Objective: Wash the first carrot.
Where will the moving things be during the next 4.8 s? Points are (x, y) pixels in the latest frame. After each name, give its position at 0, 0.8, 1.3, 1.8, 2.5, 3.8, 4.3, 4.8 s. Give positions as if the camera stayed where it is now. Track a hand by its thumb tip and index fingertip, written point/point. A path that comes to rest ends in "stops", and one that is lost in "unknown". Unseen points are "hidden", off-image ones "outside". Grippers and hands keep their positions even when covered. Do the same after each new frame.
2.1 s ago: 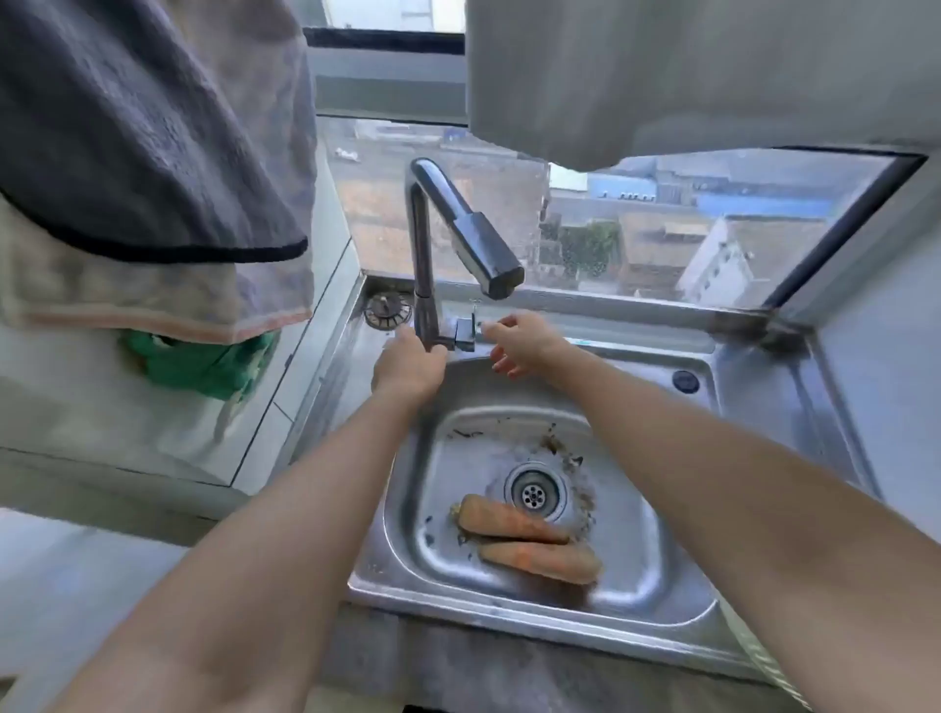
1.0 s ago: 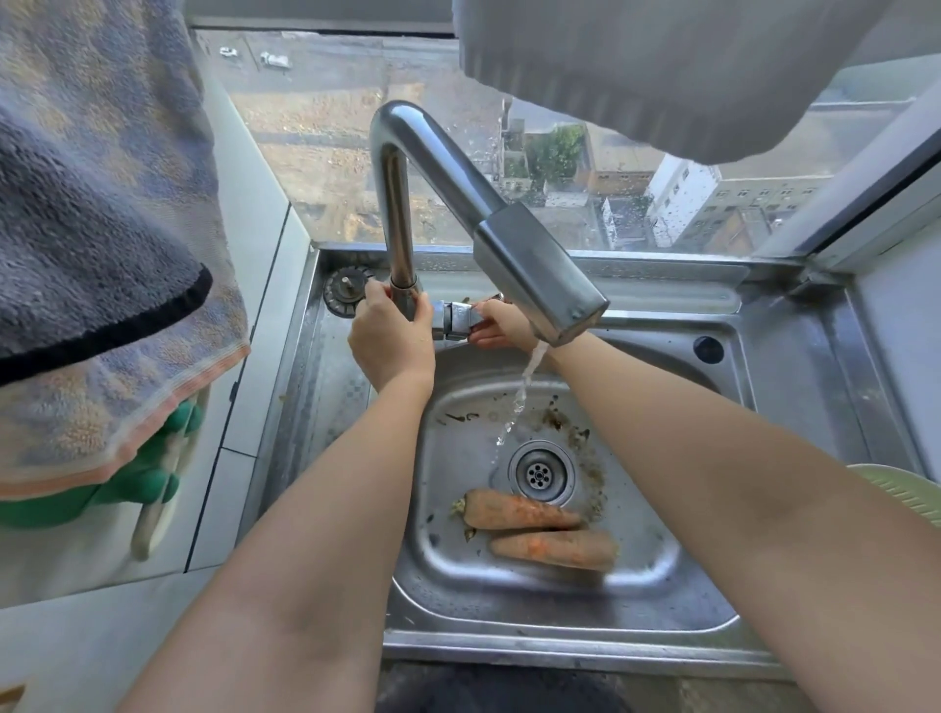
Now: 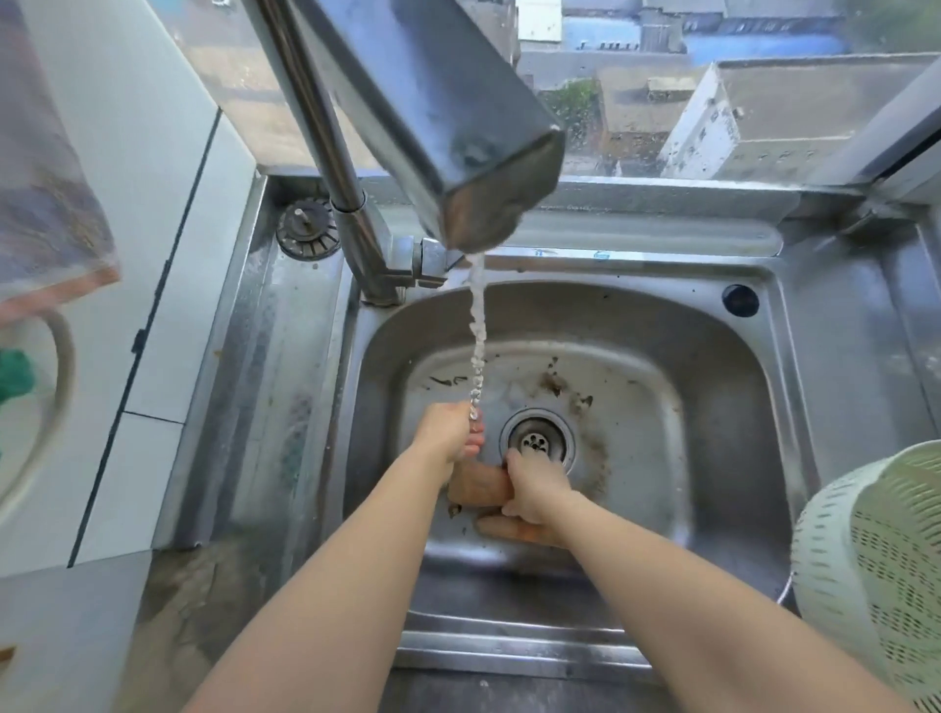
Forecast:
thick carrot with green stem stub: (503, 487) (505, 424) (496, 397) (489, 394) (474, 447) (526, 461) (561, 453) (551, 460)
left hand: (469, 419)/(476, 418) (421, 375)/(415, 398) (460, 433)/(485, 452) (456, 390)/(484, 427) (441, 420)/(495, 456) (440, 391)/(461, 389) (483, 390)/(492, 385) (463, 372)/(478, 390)
right hand: (504, 508)/(514, 461) (493, 404)/(489, 412) (475, 296)/(478, 334) (495, 307)/(468, 345) (476, 310)/(454, 368) (468, 441)/(469, 414) (503, 443)/(510, 424) (490, 445)/(497, 433)

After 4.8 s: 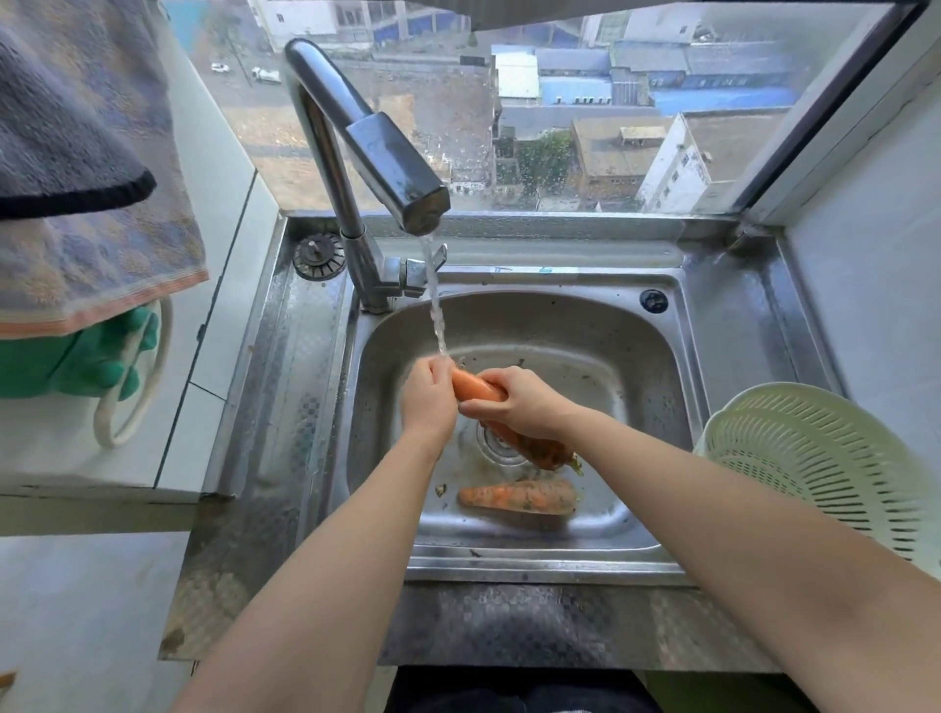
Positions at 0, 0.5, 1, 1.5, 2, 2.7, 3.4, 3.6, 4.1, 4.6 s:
thick carrot with green stem stub: (506, 415) (464, 383) (435, 398) (435, 391) (488, 416) (483, 413) (488, 401) (493, 392) (459, 390) (445, 348)
left hand: (438, 351)/(451, 367) (445, 364)/(477, 396) (440, 398)/(452, 421) (413, 390)/(449, 421) (419, 337)/(445, 354) (406, 320)/(442, 334) (412, 323)/(444, 331) (442, 325)/(462, 337) (391, 314)/(420, 328) (455, 315)/(442, 332)
right hand: (459, 404)/(465, 398) (478, 304)/(462, 315) (433, 305)/(415, 322) (407, 368)/(417, 362) (440, 409)/(449, 409) (449, 414)/(454, 407) (462, 391)/(465, 404) (480, 356)/(466, 404) (457, 360)/(450, 413) (475, 343)/(458, 382)

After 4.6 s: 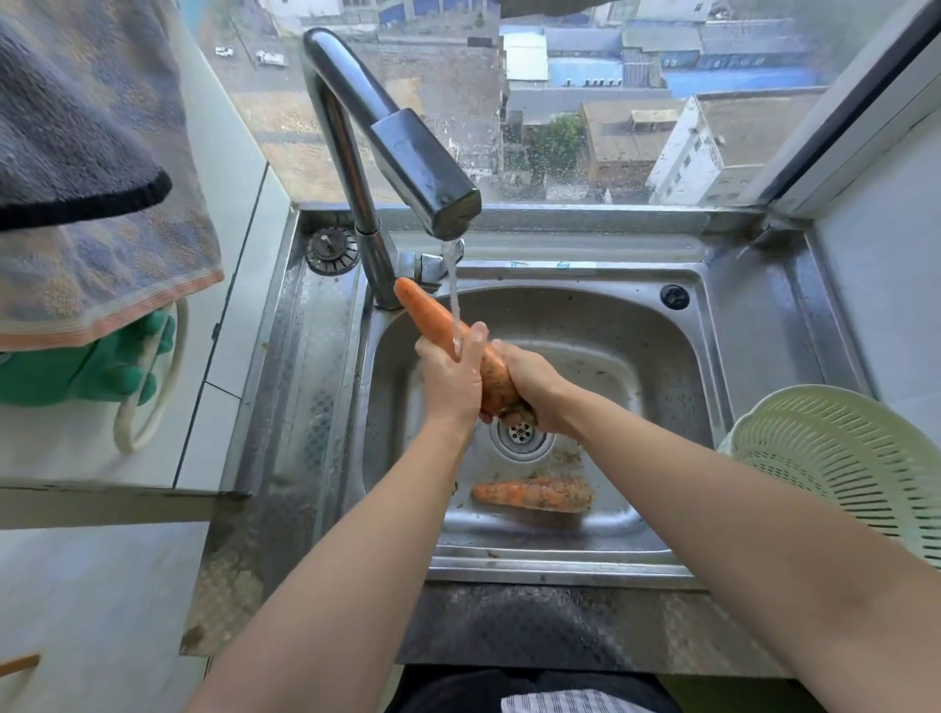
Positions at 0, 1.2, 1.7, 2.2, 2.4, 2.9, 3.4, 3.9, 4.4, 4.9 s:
left hand: (473, 313)/(458, 330) (458, 325)/(463, 347) (492, 353)/(476, 343) (452, 328)/(461, 353) (485, 347)/(475, 352) (429, 311)/(456, 328) (428, 311)/(448, 326) (429, 321)/(455, 326) (429, 321)/(448, 331) (433, 313)/(462, 330)
right hand: (492, 342)/(475, 382) (497, 343)/(473, 388) (507, 341)/(480, 383) (498, 346)/(475, 388) (499, 339)/(477, 384) (458, 343)/(446, 375) (450, 347)/(444, 372) (451, 367)/(451, 385) (457, 374)/(452, 384) (453, 365)/(452, 380)

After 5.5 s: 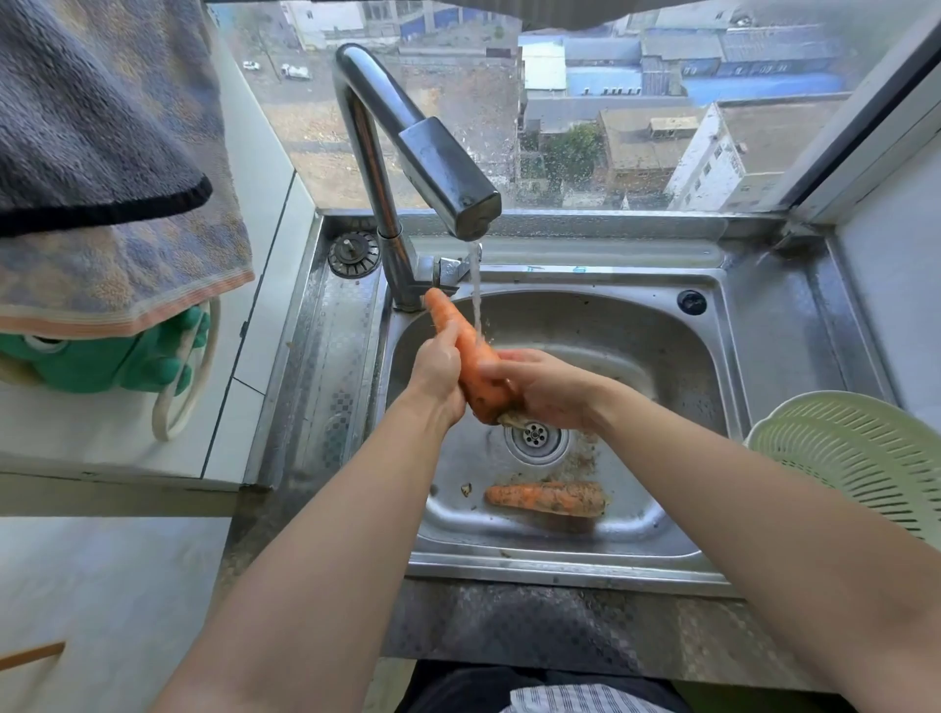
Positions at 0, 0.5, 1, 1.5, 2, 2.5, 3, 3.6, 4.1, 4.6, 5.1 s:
thick carrot with green stem stub: (470, 357) (471, 362) (474, 358) (481, 352) (495, 388) (490, 404) (475, 418) (460, 405) (466, 401) stops
left hand: (455, 320)/(475, 326) (450, 322)/(472, 338) (479, 329)/(481, 348) (477, 332)/(478, 341) (473, 362)/(471, 334) (520, 395)/(504, 384) (508, 418)/(499, 407) (486, 401)/(477, 400) (491, 416)/(476, 403) (485, 419)/(471, 403) (485, 413)/(475, 408)
right hand: (470, 366)/(468, 381) (467, 346)/(465, 383) (491, 333)/(466, 375) (491, 328)/(474, 371) (495, 363)/(504, 379) (461, 344)/(471, 339) (455, 361)/(465, 346) (459, 340)/(474, 348) (477, 322)/(492, 344) (467, 342)/(486, 343) (471, 331)/(485, 335)

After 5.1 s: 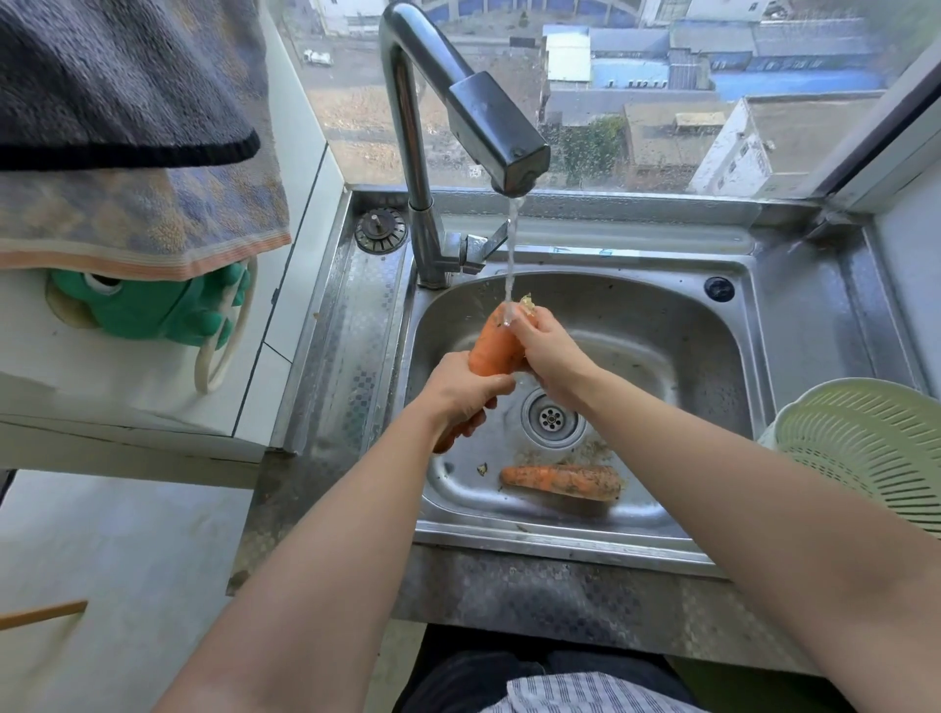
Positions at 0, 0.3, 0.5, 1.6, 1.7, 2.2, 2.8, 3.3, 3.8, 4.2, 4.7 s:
thick carrot with green stem stub: (484, 370) (485, 370) (487, 370) (490, 379) (485, 377) (485, 377) (504, 367) (497, 372) (486, 366) (494, 356) (484, 365)
left hand: (508, 387)/(499, 383) (509, 387)/(499, 389) (513, 387)/(501, 389) (508, 404)/(503, 397) (506, 401)/(501, 399) (511, 391)/(500, 397) (521, 324)/(514, 362) (503, 334)/(511, 360) (480, 316)/(507, 370) (484, 315)/(505, 362) (459, 332)/(494, 376)
right hand: (498, 306)/(509, 313) (504, 294)/(506, 313) (495, 303)/(509, 310) (503, 303)/(506, 317) (505, 304)/(497, 308) (511, 307)/(498, 304) (532, 286)/(531, 315) (521, 289)/(531, 315) (497, 303)/(503, 313) (510, 299)/(512, 306) (488, 311)/(497, 310)

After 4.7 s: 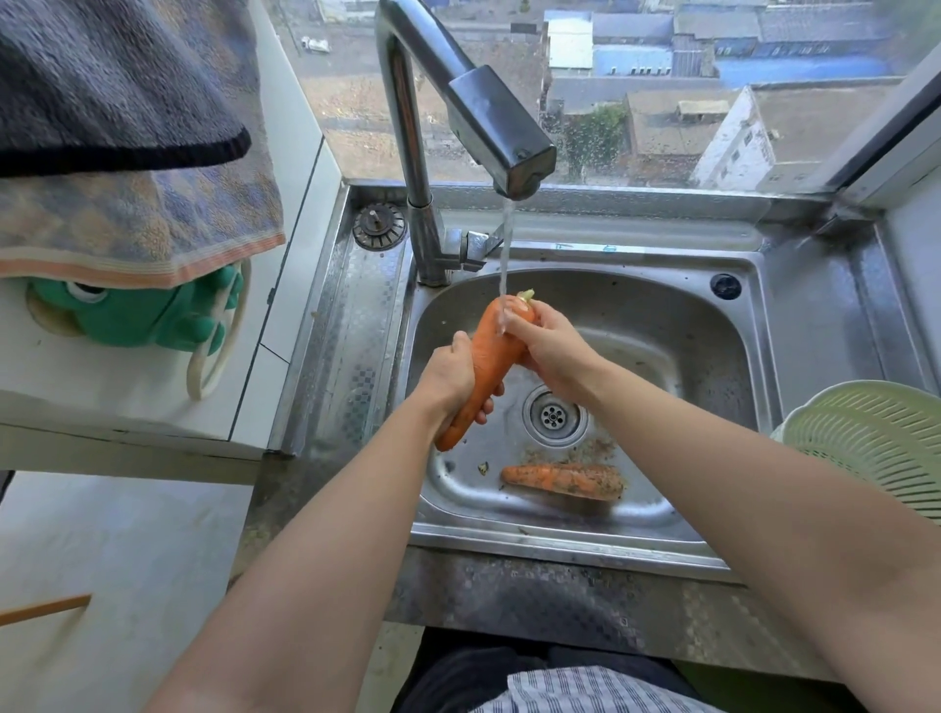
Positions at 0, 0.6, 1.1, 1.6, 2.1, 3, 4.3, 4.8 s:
left hand: (460, 332)/(495, 377) (455, 337)/(490, 383) (456, 342)/(493, 382) (458, 338)/(490, 384) (460, 342)/(489, 389) (476, 336)/(502, 385) (483, 334)/(503, 393) (458, 332)/(480, 380)
right hand: (490, 311)/(498, 309) (490, 326)/(498, 319) (493, 326)/(495, 322) (483, 331)/(499, 319) (488, 334)/(498, 327) (508, 298)/(511, 318) (493, 303)/(500, 315) (486, 319)/(504, 315)

